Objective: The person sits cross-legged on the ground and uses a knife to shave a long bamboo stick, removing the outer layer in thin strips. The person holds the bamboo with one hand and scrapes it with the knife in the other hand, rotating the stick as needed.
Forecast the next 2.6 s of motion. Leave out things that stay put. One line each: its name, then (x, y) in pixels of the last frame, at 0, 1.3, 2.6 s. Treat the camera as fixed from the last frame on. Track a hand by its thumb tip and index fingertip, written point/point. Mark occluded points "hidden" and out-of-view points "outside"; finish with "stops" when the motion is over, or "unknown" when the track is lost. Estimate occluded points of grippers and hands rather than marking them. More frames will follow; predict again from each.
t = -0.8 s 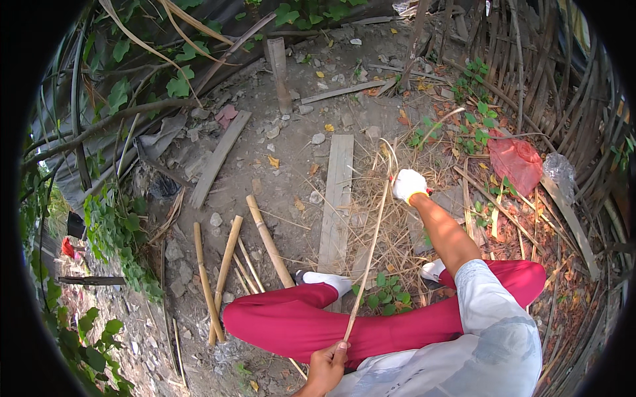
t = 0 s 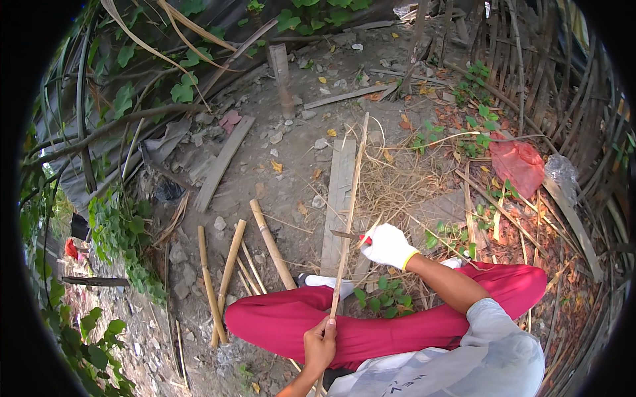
long thin bamboo stick: (347, 243) (304, 217) (248, 247)
red-handled knife: (360, 238) (439, 207) (449, 217)
left hand: (332, 320)/(337, 323) (299, 323)/(302, 317) (187, 276)/(184, 274)
right hand: (365, 245)/(373, 245) (442, 217)/(442, 212) (475, 333)/(480, 327)

